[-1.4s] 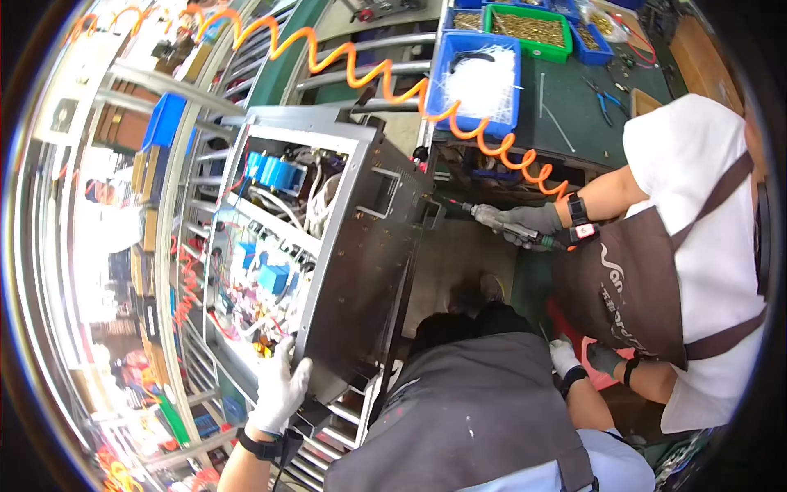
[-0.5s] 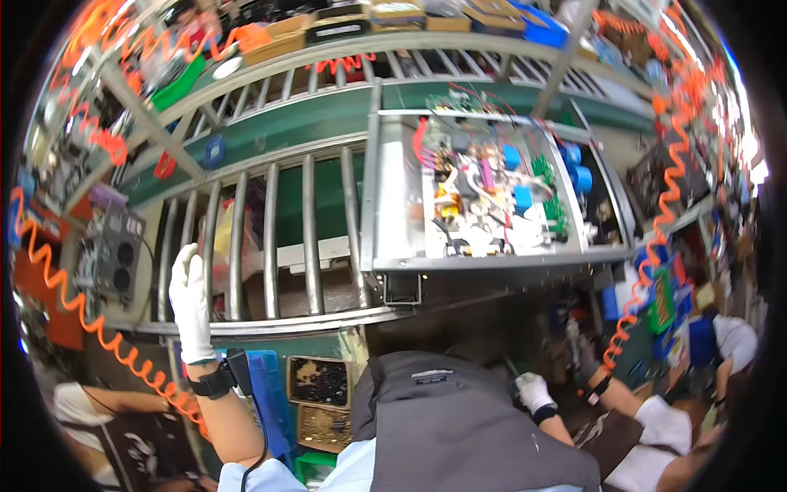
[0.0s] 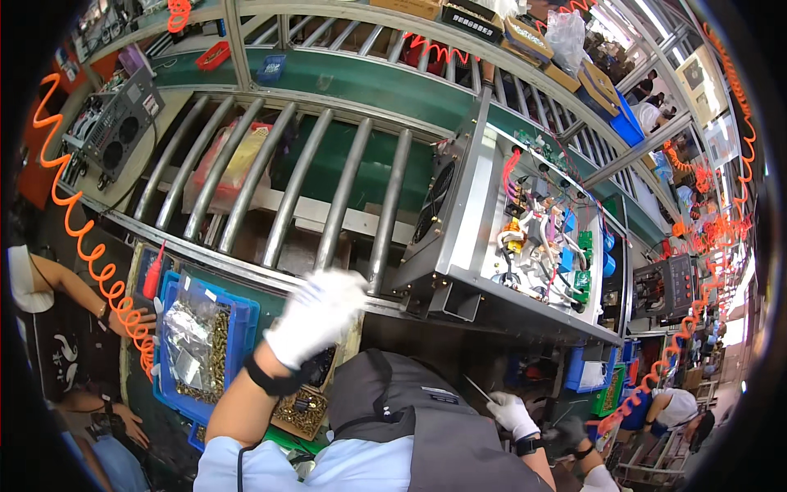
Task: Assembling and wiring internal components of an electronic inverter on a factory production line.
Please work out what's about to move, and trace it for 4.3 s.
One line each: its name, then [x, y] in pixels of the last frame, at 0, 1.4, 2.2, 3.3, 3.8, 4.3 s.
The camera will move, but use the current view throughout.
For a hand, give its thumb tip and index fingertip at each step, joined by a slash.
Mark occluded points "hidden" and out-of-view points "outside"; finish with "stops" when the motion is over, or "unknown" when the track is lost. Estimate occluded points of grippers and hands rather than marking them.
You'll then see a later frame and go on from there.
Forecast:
open metal inverter chassis: [523, 234] [509, 247] [507, 197] [547, 261] [547, 284] [499, 225]
left hand: [361, 305]/[361, 293] [497, 105]/[475, 95] [458, 108]/[448, 109] [535, 117]/[527, 108] [452, 186]/[453, 152] unknown
right hand: [489, 403]/[489, 397] [620, 219]/[626, 219] [607, 231]/[610, 230] [664, 301]/[667, 285] [688, 283]/[690, 265] [663, 235]/[667, 225]

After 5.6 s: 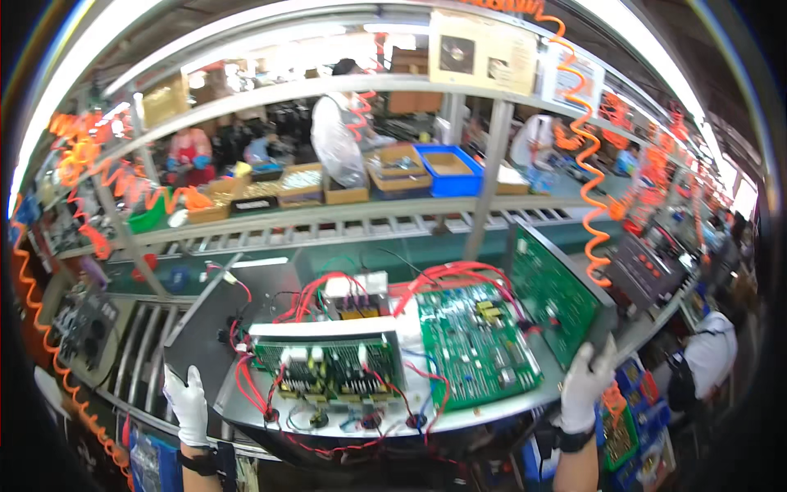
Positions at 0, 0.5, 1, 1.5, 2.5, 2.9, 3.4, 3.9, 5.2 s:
open metal inverter chassis: [393, 369] [333, 311] [353, 301] [368, 286] [367, 304] [332, 345] [356, 359] [365, 321] [392, 304]
left hand: [189, 366]/[172, 349] [191, 392]/[174, 383] [211, 316]/[219, 315] [215, 248]/[225, 238] [228, 368]/[226, 350] [160, 455]/[154, 412] [230, 451]/[212, 433] [325, 477]/[321, 462] [199, 418]/[183, 404]
right hand: [586, 344]/[603, 328] [597, 325]/[618, 326] [605, 289]/[615, 282] [598, 294]/[602, 292] [476, 206]/[475, 214] [483, 229]/[490, 227] [572, 313]/[589, 301] [519, 221]/[524, 220] [550, 332]/[552, 327]

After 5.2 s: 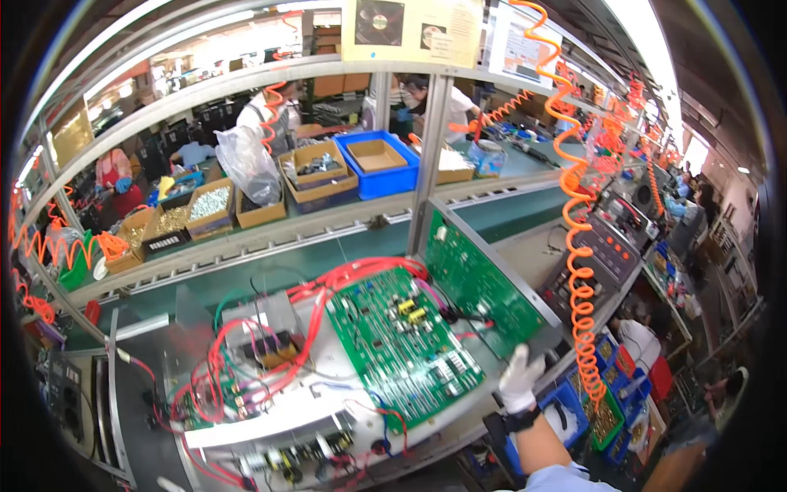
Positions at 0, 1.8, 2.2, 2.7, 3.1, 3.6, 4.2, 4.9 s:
long red twisted wire with white connector: hidden [407, 415] [490, 472] [512, 441] [503, 437] [513, 418] [463, 409] [495, 427]
blue twisted wire with white connector: hidden [406, 421] [468, 465] [458, 424] [453, 429] [369, 383] stops
left hand: [180, 490]/[161, 479] outside/[123, 467] [440, 479]/[471, 455] [445, 460]/[451, 453] [443, 456]/[447, 445] [455, 456]/[478, 434] [463, 444]/[477, 428] [443, 448]/[453, 431]
right hand: [516, 346]/[516, 336] [452, 443]/[426, 437] [595, 468]/[504, 481] [618, 435]/[579, 422] [580, 425]/[567, 407] [609, 400]/[601, 389] [469, 445]/[473, 433] [518, 349]/[518, 343]

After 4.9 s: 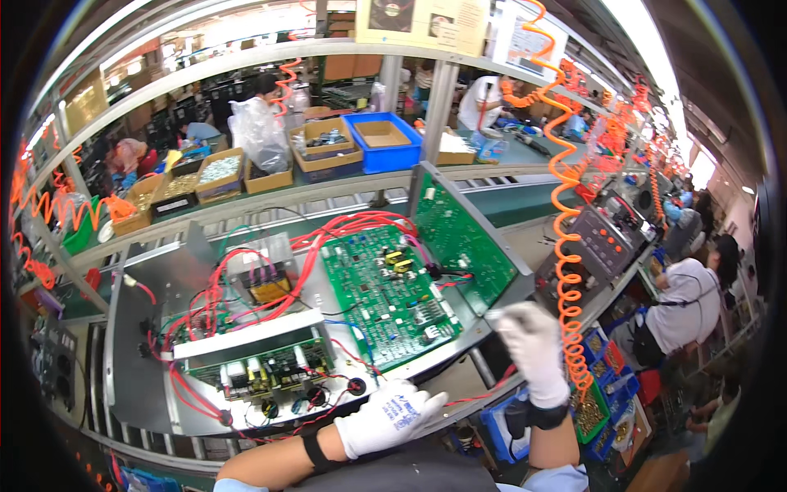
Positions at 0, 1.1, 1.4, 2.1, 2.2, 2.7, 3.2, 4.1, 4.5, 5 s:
long red twisted wire with white connector: [480, 395] [474, 375] [461, 389] [456, 374] [458, 374] [462, 369] [475, 374] stops
blue twisted wire with white connector: [357, 330] [357, 330] [357, 330] [357, 330] [357, 330] [357, 330] [401, 347] [378, 376] [365, 429] [339, 403]
left hand: [427, 414]/[439, 397] [425, 419]/[438, 395] [417, 406]/[436, 385] [399, 419]/[413, 401] [401, 423]/[416, 406] [393, 414]/[402, 404] [385, 375]/[380, 351] [380, 430]/[373, 387] [316, 460]/[325, 449] [245, 452]/[237, 428]
right hand: [506, 316]/[506, 312] [455, 314]/[463, 313] [455, 323]/[464, 313] [392, 405]/[397, 396] [388, 404]/[394, 395] [436, 416]/[434, 411] [504, 399]/[488, 374] [411, 403]/[410, 395] [323, 469]/[327, 455] [355, 442]/[354, 434]

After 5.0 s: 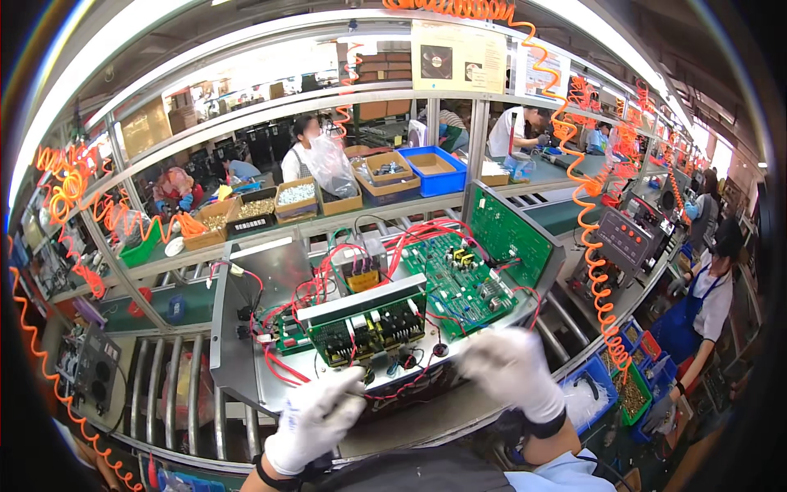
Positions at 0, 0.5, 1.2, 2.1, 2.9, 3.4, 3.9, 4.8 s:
blue twisted wire with white connector: [453, 327] [453, 310] hidden [461, 367] hidden hidden hidden [421, 342]
left hand: [357, 402]/[359, 373] [344, 349]/[339, 309] [424, 368]/[429, 341] [359, 408]/[368, 398] [343, 329]/[352, 301] [340, 329]/[350, 303] [348, 326]/[354, 303] [371, 337]/[371, 309]
right hand: [461, 367]/[460, 359] [458, 315]/[461, 310] [441, 293]/[436, 303] [481, 351]/[473, 321] [376, 338]/[390, 337] [372, 332]/[387, 334] [381, 335]/[391, 330] [405, 341]/[410, 338]

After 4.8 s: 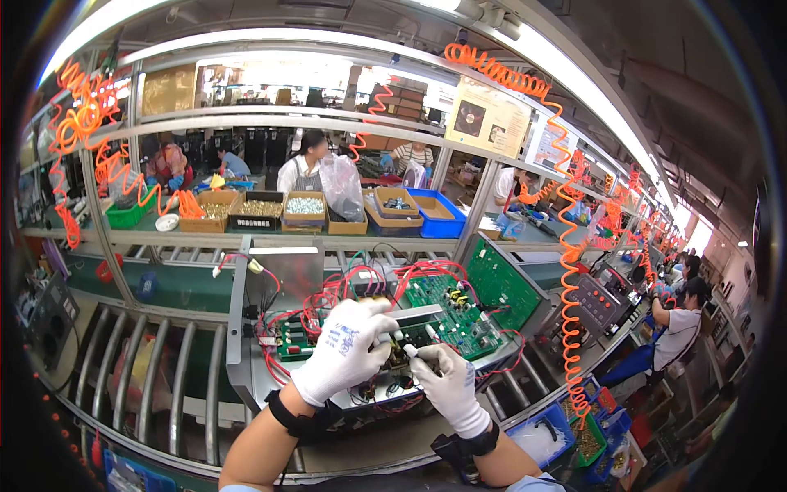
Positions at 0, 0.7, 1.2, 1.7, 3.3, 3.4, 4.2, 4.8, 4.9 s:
blue twisted wire with white connector: [414, 367] [377, 350] [402, 411] [402, 411] hidden hidden hidden hidden hidden
left hand: [389, 352]/[394, 326] [381, 346]/[380, 313] [376, 354]/[378, 316] [373, 354]/[356, 327] [430, 422]/[427, 410] [432, 423]/[429, 411] outside outside outside
right hand: [414, 360]/[417, 359] [395, 346]/[403, 342] [517, 352]/[529, 335] [490, 324]/[494, 308] outside unknown

